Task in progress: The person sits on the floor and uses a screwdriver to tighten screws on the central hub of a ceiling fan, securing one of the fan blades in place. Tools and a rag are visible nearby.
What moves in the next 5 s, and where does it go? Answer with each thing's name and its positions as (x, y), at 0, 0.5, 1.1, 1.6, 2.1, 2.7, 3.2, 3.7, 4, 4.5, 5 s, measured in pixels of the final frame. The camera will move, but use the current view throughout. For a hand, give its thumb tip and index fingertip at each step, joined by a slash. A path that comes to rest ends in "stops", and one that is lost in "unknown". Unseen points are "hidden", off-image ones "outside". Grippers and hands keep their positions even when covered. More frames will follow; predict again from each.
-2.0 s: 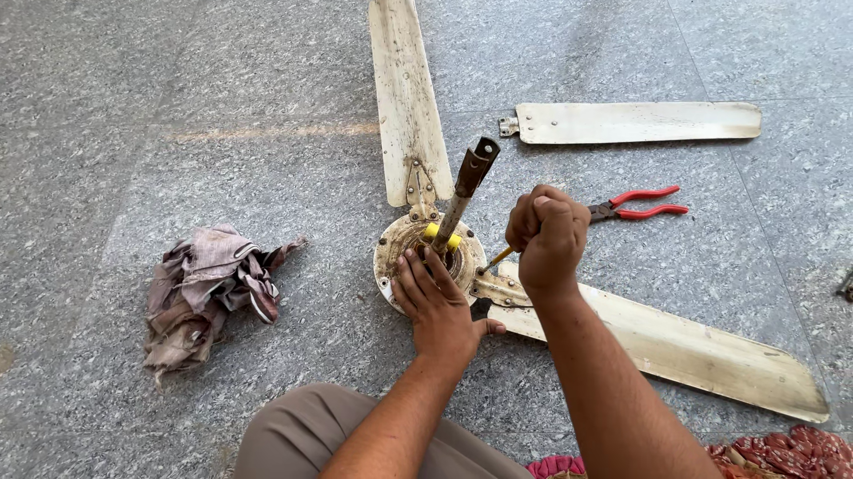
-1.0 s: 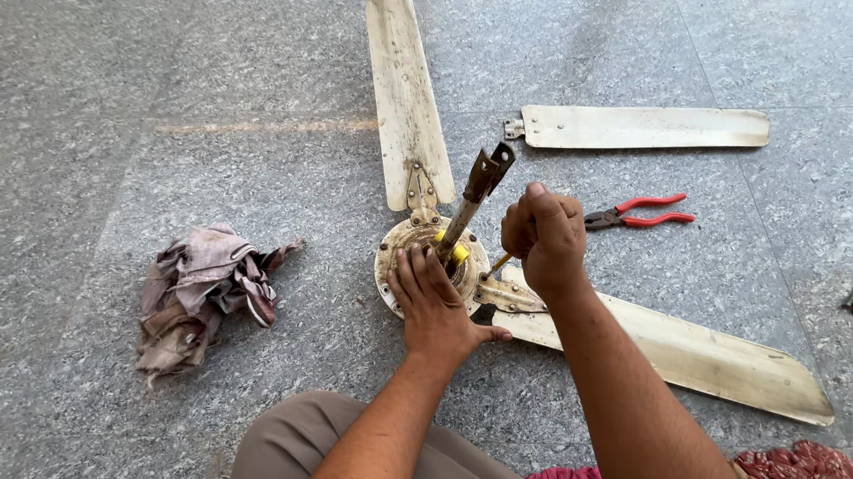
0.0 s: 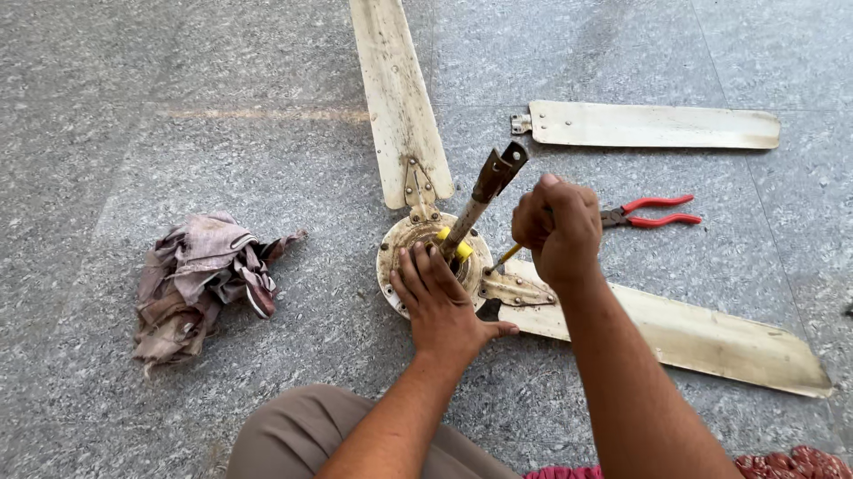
green-handled screwdriver with yellow shaft: (516, 249) (514, 251) (511, 252) (521, 241) (514, 253) (529, 236) (509, 249) (508, 244) (526, 244) (513, 228) (514, 236)
left hand: (512, 328)/(427, 252) (515, 327)/(429, 252) (515, 325)/(426, 255) (513, 325)/(428, 253) (516, 331)/(429, 255) (517, 322)/(427, 256) (517, 323)/(427, 253) (516, 315)/(427, 246) (464, 284)/(432, 230) (471, 275)/(446, 217) (470, 274)/(445, 219)
right hand: (551, 181)/(558, 225) (553, 184)/(555, 230) (549, 190)/(536, 236) (567, 177)/(571, 220) (561, 184)/(550, 235) (572, 167)/(581, 210) (547, 186)/(546, 230) (544, 184)/(541, 229) (564, 174)/(566, 216) (523, 188)/(529, 221) (547, 184)/(558, 222)

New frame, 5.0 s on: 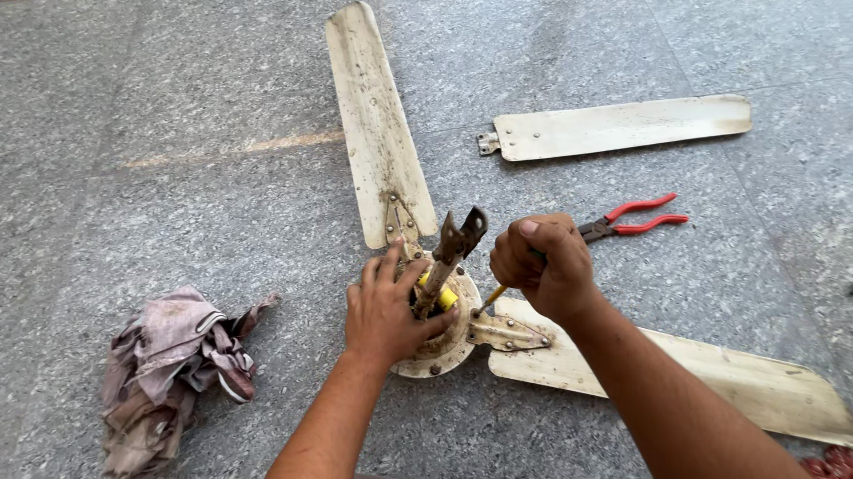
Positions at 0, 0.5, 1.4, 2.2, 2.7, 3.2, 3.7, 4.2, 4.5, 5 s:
green-handled screwdriver with yellow shaft: (501, 289) (493, 314) (496, 292) (495, 300) (496, 287) (495, 303) (490, 306) (480, 300) (493, 285) (502, 283)
right hand: (529, 228)/(547, 266) (513, 248)/(517, 296) (517, 230)/(536, 267) (515, 240)/(536, 279) (525, 222)/(544, 258) (533, 245)/(542, 284) (519, 249)/(531, 288) (495, 248)/(517, 282) (519, 224)/(545, 255) (544, 216)/(557, 256)

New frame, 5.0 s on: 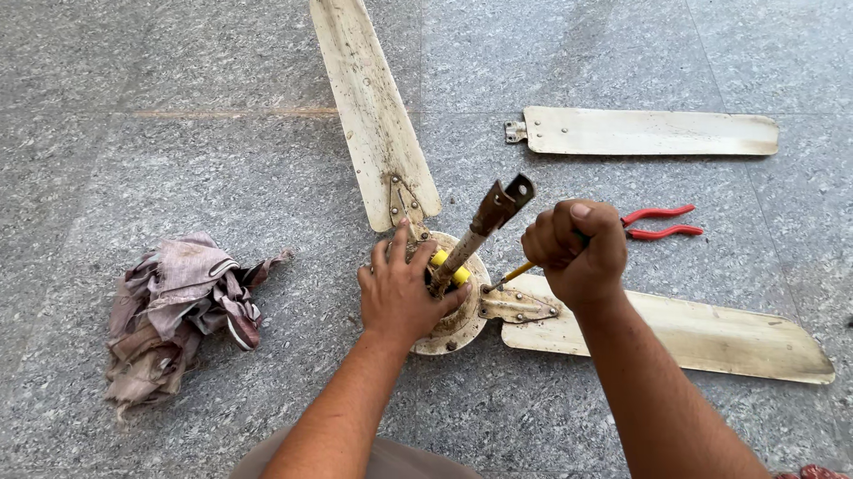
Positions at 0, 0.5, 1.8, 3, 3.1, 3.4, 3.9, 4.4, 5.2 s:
green-handled screwdriver with yellow shaft: (525, 267) (526, 274) (512, 288) (508, 283) (509, 285) (497, 285) (525, 272) (544, 277) (594, 307)
left hand: (471, 295)/(431, 242) (469, 294)/(426, 241) (474, 295)/(427, 243) (472, 297)/(429, 243) (473, 296)/(429, 242) (473, 294)/(427, 243) (473, 295)/(428, 243) (471, 297)/(427, 243) (469, 303)/(415, 246)
right hand: (578, 207)/(583, 248) (578, 216)/(583, 260) (551, 236)/(562, 274) (551, 230)/(560, 269) (547, 236)/(555, 275) (520, 244)/(546, 270) (577, 211)/(584, 253) (613, 211)/(596, 252) (687, 260)/(667, 274)

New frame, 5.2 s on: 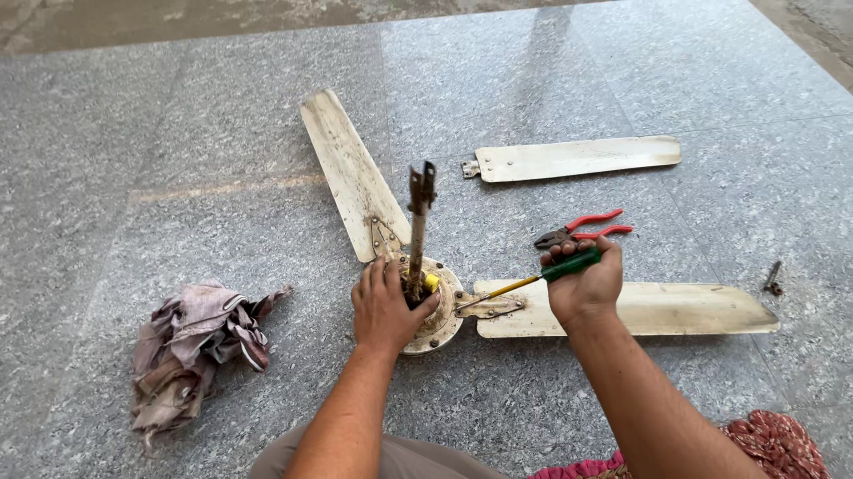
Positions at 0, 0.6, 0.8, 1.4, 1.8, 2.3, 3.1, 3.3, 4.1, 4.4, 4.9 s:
green-handled screwdriver with yellow shaft: (532, 279) (538, 284) (553, 283) (579, 249) (580, 236) (569, 245) (615, 243) (588, 249) stops
cream ceiling fan with downrod and two blades: (417, 305) (400, 300) stops
left hand: (440, 300)/(389, 261) (483, 294)/(465, 277) (517, 293)/(509, 288) (546, 248)/(540, 247) (547, 239)/(543, 236) (540, 245)/(536, 244) (630, 263)/(618, 235) (674, 264)/(667, 233) (846, 346)/outside (836, 359)/(840, 323) (799, 349)/(824, 326)
right hand: (601, 237)/(587, 250) (615, 252)/(599, 259) (635, 257)/(614, 258) (624, 240)/(628, 230) (624, 240)/(621, 220) (617, 246)/(613, 229) (642, 264)/(650, 238) (682, 264)/(685, 240) outside (841, 359)/outside (831, 355)/(832, 346)

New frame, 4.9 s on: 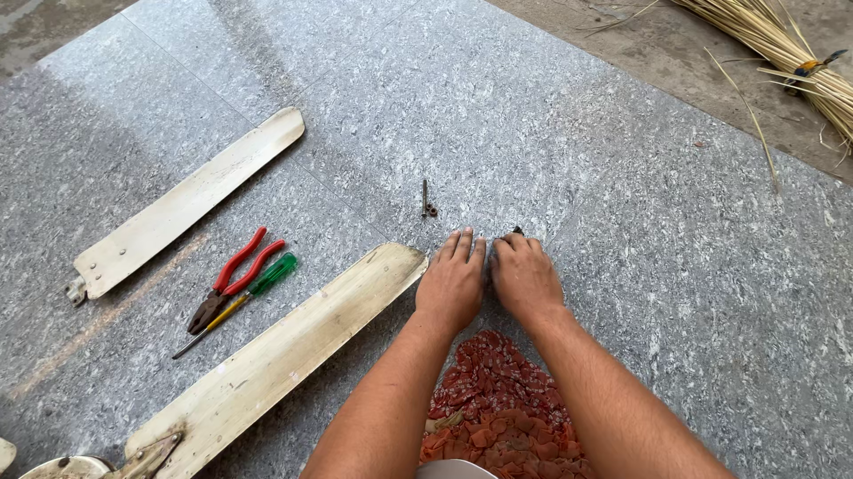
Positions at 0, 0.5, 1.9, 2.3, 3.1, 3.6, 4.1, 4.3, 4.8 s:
cream ceiling fan with downrod and two blades: (69, 471) (69, 471) (69, 471) (69, 471) outside (115, 475) (108, 478) stops
left hand: (471, 268)/(479, 234) (455, 282)/(467, 242) (142, 411)/(102, 366) outside outside outside outside stops
right hand: (495, 256)/(498, 243) (496, 261)/(486, 250) (136, 390)/(140, 382) outside outside/(111, 471) outside/(113, 473) outside/(120, 477) outside/(113, 478) outside/(126, 472)

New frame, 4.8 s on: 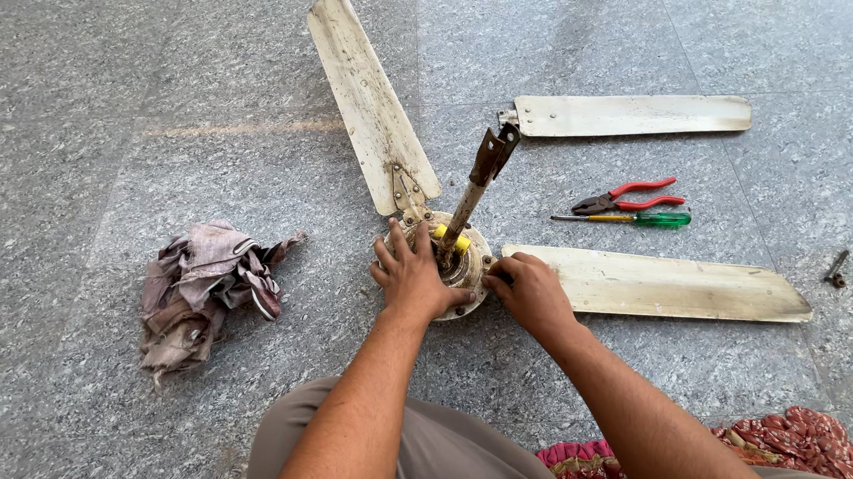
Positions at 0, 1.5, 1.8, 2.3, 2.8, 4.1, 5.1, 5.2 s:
right hand: (487, 281)/(493, 276) (517, 254)/(526, 250) (525, 258)/(531, 249) (523, 256)/(530, 256) (505, 257)/(511, 251) (490, 275)/(484, 267) (484, 273)/(493, 270) (482, 274)/(496, 273)

